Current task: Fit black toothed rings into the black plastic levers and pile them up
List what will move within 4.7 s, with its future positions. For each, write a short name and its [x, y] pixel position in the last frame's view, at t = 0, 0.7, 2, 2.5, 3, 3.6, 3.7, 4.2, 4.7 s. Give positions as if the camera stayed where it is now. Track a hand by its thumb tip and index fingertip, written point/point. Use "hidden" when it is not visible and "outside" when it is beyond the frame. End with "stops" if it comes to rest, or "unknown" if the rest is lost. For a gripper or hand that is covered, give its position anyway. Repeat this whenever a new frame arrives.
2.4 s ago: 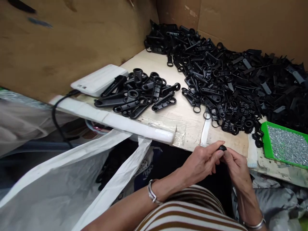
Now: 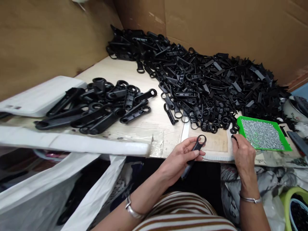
black plastic lever: [193, 155] [194, 151] [193, 149] [164, 133] [139, 129] [112, 125] stops
black toothed ring: [234, 137] [217, 143] [202, 145] [170, 129] hidden hidden hidden hidden hidden
black plastic lever: [170, 114] [170, 114] [170, 114] [170, 114] [166, 121] [194, 148] [191, 151] [183, 151] [189, 150]
black toothed ring: hidden hidden hidden hidden hidden [233, 131] [231, 130] [231, 130] [236, 139]
left hand: [203, 152]/[203, 141] [201, 158]/[203, 141] [202, 152]/[208, 145] [161, 135]/[167, 125] [124, 110]/[126, 103] [205, 141]/[203, 139] [203, 146]/[202, 137] [195, 148]/[195, 134] [199, 150]/[199, 136]
right hand: [234, 139]/[232, 135] [220, 141]/[217, 138] [207, 148]/[204, 139] [175, 129]/[173, 126] [175, 125]/[172, 120] [230, 134]/[227, 130] [236, 134]/[231, 130] [234, 133]/[231, 130] [236, 142]/[235, 141]

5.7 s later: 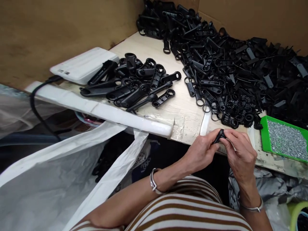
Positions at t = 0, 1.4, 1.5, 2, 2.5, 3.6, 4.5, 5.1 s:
black plastic lever: [216, 140] [154, 110] [150, 108] [150, 108] [150, 108] [150, 108] hidden hidden
black plastic lever: hidden [213, 107] [215, 111] [212, 139] [210, 140] [213, 138] [150, 110] [150, 110]
black toothed ring: hidden hidden hidden [235, 123] [223, 136] [217, 136] hidden hidden
black plastic lever: hidden hidden hidden hidden hidden hidden [220, 129] [215, 135]
left hand: [219, 146]/[228, 136] [164, 101]/[170, 90] [182, 110]/[190, 97] [222, 136]/[224, 133] [223, 145]/[227, 135] [214, 141]/[219, 132] [213, 131]/[220, 122] [221, 141]/[224, 124]
right hand: [223, 141]/[221, 133] [217, 122]/[215, 121] [221, 126]/[217, 126] [236, 129]/[234, 120] [227, 139]/[227, 131] [217, 136]/[208, 145] [225, 130]/[219, 126] [248, 121]/[247, 111]

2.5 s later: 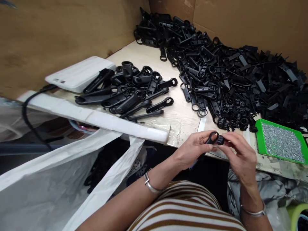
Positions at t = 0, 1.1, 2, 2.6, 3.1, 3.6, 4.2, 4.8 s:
black plastic lever: [206, 145] [210, 143] [147, 116] [147, 116] [147, 116] [147, 116] [147, 116] hidden
black plastic lever: hidden hidden [215, 133] [211, 139] [209, 139] [212, 140] [215, 150] [154, 102]
black toothed ring: hidden hidden hidden [244, 121] [239, 129] [217, 133] [222, 146] hidden
left hand: [219, 150]/[222, 139] [210, 146]/[215, 137] [208, 136]/[215, 127] [217, 146]/[219, 128] [216, 149]/[218, 128] [219, 150]/[224, 129] [217, 152]/[225, 145] [155, 109]/[159, 99]
right hand: [223, 143]/[223, 135] [213, 141]/[205, 149] [221, 135]/[215, 131] [243, 124]/[242, 115] [240, 135]/[242, 123] [220, 139]/[217, 130] [219, 148]/[211, 146] [222, 127]/[222, 119]

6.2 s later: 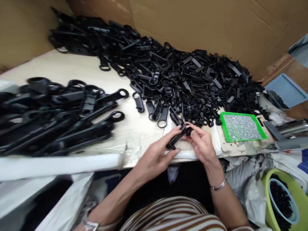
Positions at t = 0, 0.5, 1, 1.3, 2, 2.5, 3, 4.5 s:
black plastic lever: [177, 137] [184, 134] [180, 139] [179, 140] [180, 145] [175, 146] hidden [80, 144]
black toothed ring: [189, 131] [195, 128] [199, 133] [196, 134] [186, 139] [178, 142] hidden hidden
black plastic lever: hidden hidden [169, 127] [169, 127] [169, 127] [169, 127] [174, 129] [170, 149]
left hand: [179, 148]/[182, 131] [181, 134]/[181, 124] [188, 144]/[191, 132] [188, 144]/[191, 134] [185, 150]/[191, 135] [176, 150]/[181, 138] [89, 118]/[93, 106] [183, 153]/[183, 139]
right hand: [191, 131]/[186, 127] [194, 131]/[194, 124] [195, 138]/[195, 127] [193, 140]/[196, 128] [187, 144]/[184, 136] [178, 142]/[173, 146] [179, 137]/[179, 135] [200, 139]/[197, 132]

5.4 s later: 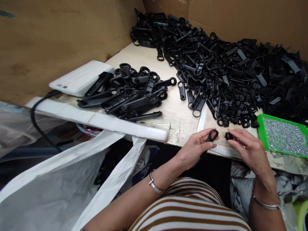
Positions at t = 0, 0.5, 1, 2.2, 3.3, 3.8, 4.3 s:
black plastic lever: [210, 139] [209, 138] [215, 150] [140, 99] stops
black toothed ring: [229, 136] [212, 134] [220, 148] [148, 91] stops
black plastic lever: [212, 109] [212, 109] [212, 109] [210, 150] [210, 137] [213, 139] [212, 143]
black toothed ring: hidden hidden hidden hidden [226, 134] [218, 132] [216, 141]
left hand: [218, 146]/[219, 131] [218, 147]/[224, 133] [218, 152]/[224, 140] [218, 141]/[219, 144] [217, 146]/[217, 126] [219, 148]/[226, 130] [218, 149]/[221, 137]
right hand: [228, 139]/[225, 131] [216, 139]/[212, 132] [222, 149]/[215, 142] [226, 147]/[222, 145] [225, 138]/[222, 132] [219, 137]/[218, 128] [224, 148]/[220, 138]

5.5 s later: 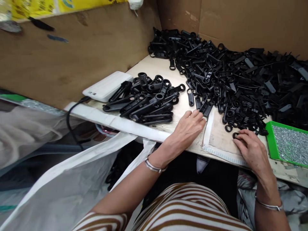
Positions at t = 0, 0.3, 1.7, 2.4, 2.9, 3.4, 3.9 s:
black plastic lever: [206, 112] hidden [223, 142] [225, 150] [214, 136] hidden hidden
black toothed ring: [236, 135] [240, 143] [232, 140] [230, 149] [218, 134] hidden hidden
black toothed ring: hidden [213, 112] [213, 112] [213, 112] [213, 112] [211, 114] [196, 140]
left hand: [198, 121]/[199, 122] [216, 128]/[216, 129] [230, 149]/[235, 135] [228, 154]/[230, 149] [214, 139]/[216, 131] [160, 102]/[172, 96] [201, 108]/[204, 107]
right hand: [236, 139]/[235, 139] [244, 141]/[240, 142] [230, 143]/[231, 136] [233, 150]/[230, 143] [216, 136]/[209, 137] [212, 117]/[210, 117] [202, 146]/[200, 137]

